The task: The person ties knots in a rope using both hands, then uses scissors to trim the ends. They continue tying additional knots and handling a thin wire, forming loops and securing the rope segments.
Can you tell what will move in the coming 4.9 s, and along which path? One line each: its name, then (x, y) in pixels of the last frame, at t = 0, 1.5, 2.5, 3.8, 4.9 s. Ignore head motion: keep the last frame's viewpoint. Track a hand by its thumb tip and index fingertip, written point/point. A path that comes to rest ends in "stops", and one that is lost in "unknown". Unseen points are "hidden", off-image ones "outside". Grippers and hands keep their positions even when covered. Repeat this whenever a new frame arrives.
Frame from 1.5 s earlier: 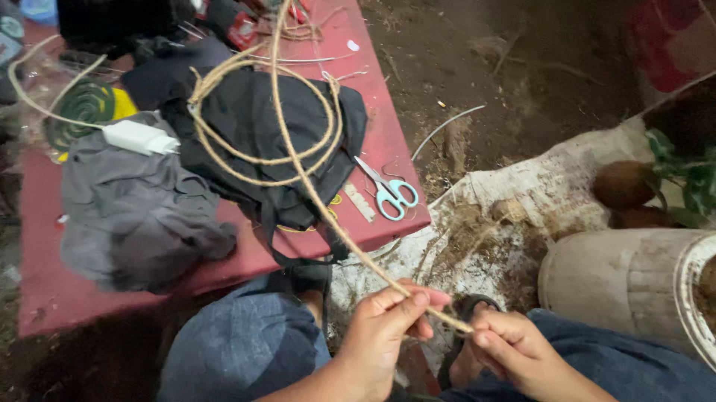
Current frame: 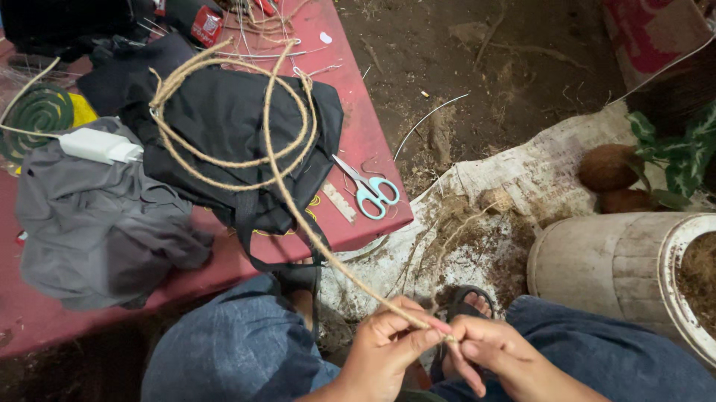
long jute-wrapped wire rope: (295, 214) (287, 203) (295, 203) (273, 186) (299, 201)
left hand: (437, 337)/(444, 333) (430, 340)/(438, 344) (448, 336)/(461, 301) (454, 306)/(464, 299) (466, 315)/(486, 305)
right hand: (467, 345)/(457, 363) (462, 342)/(461, 363) (458, 322)/(459, 342) (488, 306)/(499, 297) (498, 343)/(502, 333)

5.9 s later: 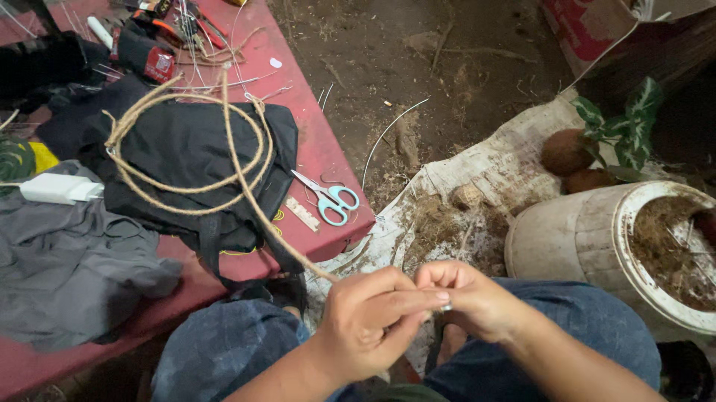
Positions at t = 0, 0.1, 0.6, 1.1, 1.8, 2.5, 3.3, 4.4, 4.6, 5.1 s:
long jute-wrapped wire rope: (258, 214) (250, 208) (241, 216) (240, 214) (236, 214) (234, 225) (222, 214) (225, 208) (222, 204) (237, 202)
light blue scissors: (327, 198) (327, 198) (327, 198) (327, 198) (327, 198) (334, 190) (442, 301) (414, 323) (427, 317) (462, 295)
left hand: (423, 311)/(437, 299) (420, 301)/(434, 291) (412, 295)/(422, 290) (414, 314)/(422, 307) (395, 320)/(383, 322) (388, 340)/(376, 342) (374, 325)/(368, 328) (364, 321)/(354, 327) (367, 320)/(356, 326) (390, 312)/(380, 320)
right hand: (425, 294)/(429, 300) (424, 306)/(427, 308) (471, 299)/(473, 291) (438, 289)/(444, 276) (409, 281)/(408, 281) (354, 211)/(361, 192) (454, 321)/(433, 303) (437, 340)/(390, 341) (450, 330)/(404, 337) (487, 321)/(435, 316)

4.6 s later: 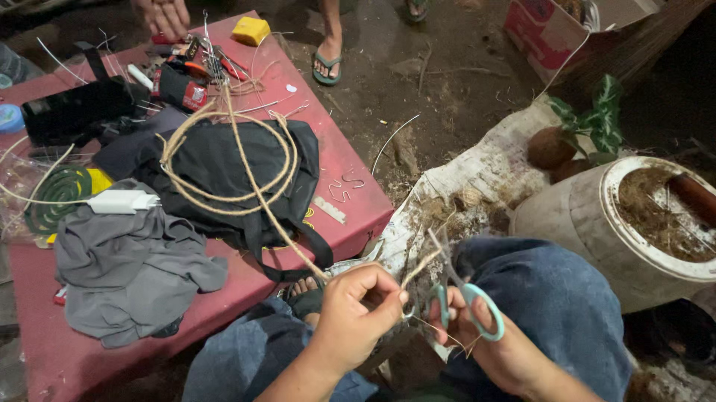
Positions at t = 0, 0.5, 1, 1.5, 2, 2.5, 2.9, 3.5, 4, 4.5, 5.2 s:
long jute-wrapped wire rope: (265, 207) (277, 203) (275, 203) (268, 211) (264, 209) (272, 205) (275, 204) (274, 206) (277, 204) (283, 198) (281, 198)
light blue scissors: (456, 287) (485, 262) (473, 255) (339, 199) stops
left hand: (402, 297)/(394, 304) (422, 287)/(414, 296) (419, 290)/(408, 296) (413, 293)/(403, 297) (408, 294)/(398, 298) (408, 274)/(398, 282) (412, 277)/(402, 285) (418, 283)/(407, 287) (416, 270)/(412, 274) (424, 285)/(411, 285) (418, 262)/(410, 271)
right hand: (478, 296)/(436, 316) (510, 283)/(461, 293) (474, 271)/(469, 289) (347, 214)/(356, 190) (381, 241)/(364, 235) (424, 261)/(418, 253) (427, 258)/(426, 253) (425, 280)/(424, 277) (421, 262)/(421, 261) (413, 264)/(415, 264) (419, 268)/(434, 258)

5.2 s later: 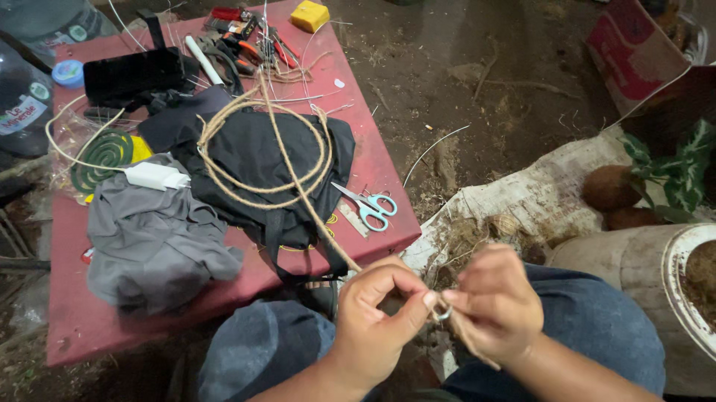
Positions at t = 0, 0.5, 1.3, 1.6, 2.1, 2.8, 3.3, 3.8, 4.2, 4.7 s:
right hand: (433, 302)/(452, 297) (447, 313)/(459, 306) (455, 314)/(465, 307) (447, 307)/(458, 293) (446, 303)/(443, 299) (457, 324)/(473, 294) (442, 335)/(440, 333) (442, 332)/(446, 329) (445, 337)/(458, 327) (451, 314)/(462, 306)

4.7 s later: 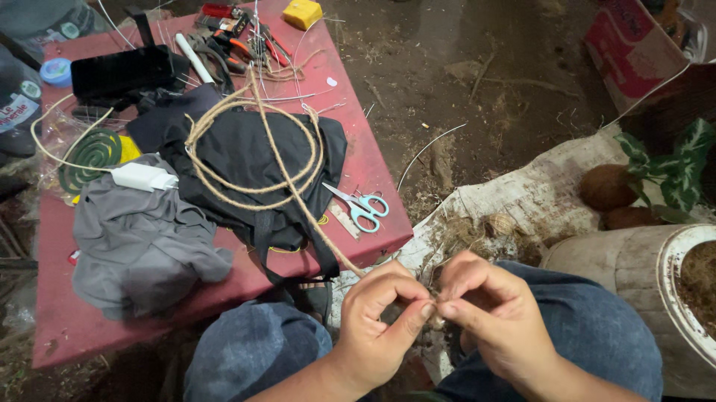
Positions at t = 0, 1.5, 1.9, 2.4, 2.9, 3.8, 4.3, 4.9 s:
long jute-wrapped wire rope: (299, 199) (303, 195) (304, 195) (306, 196) (302, 195) (296, 197) (290, 199) (284, 200)
right hand: (443, 314)/(453, 306) (444, 300)/(452, 293) (440, 294)/(448, 289) (439, 294)/(447, 286) (447, 296)/(439, 286) (452, 299)/(449, 290) (452, 303)/(446, 297) (448, 307)/(445, 281)

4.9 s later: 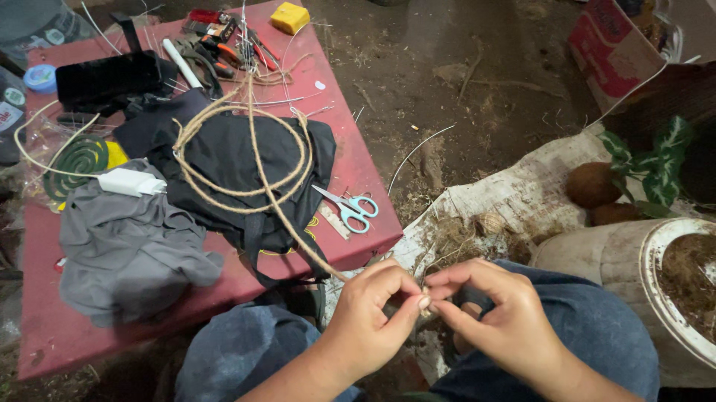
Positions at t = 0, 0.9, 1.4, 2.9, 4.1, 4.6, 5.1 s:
long jute-wrapped wire rope: (274, 203) (272, 204) (278, 202) (280, 201) (289, 202) stops
left hand: (423, 299)/(413, 298) (422, 313)/(413, 302) (415, 311)/(409, 304) (414, 317)/(406, 308) (420, 317)/(418, 305) (423, 318)/(428, 306) (425, 313)/(419, 304)
right hand: (439, 307)/(436, 281) (436, 309)/(444, 291) (433, 304)/(437, 285) (429, 312)/(429, 315) (435, 309)/(424, 308) stops

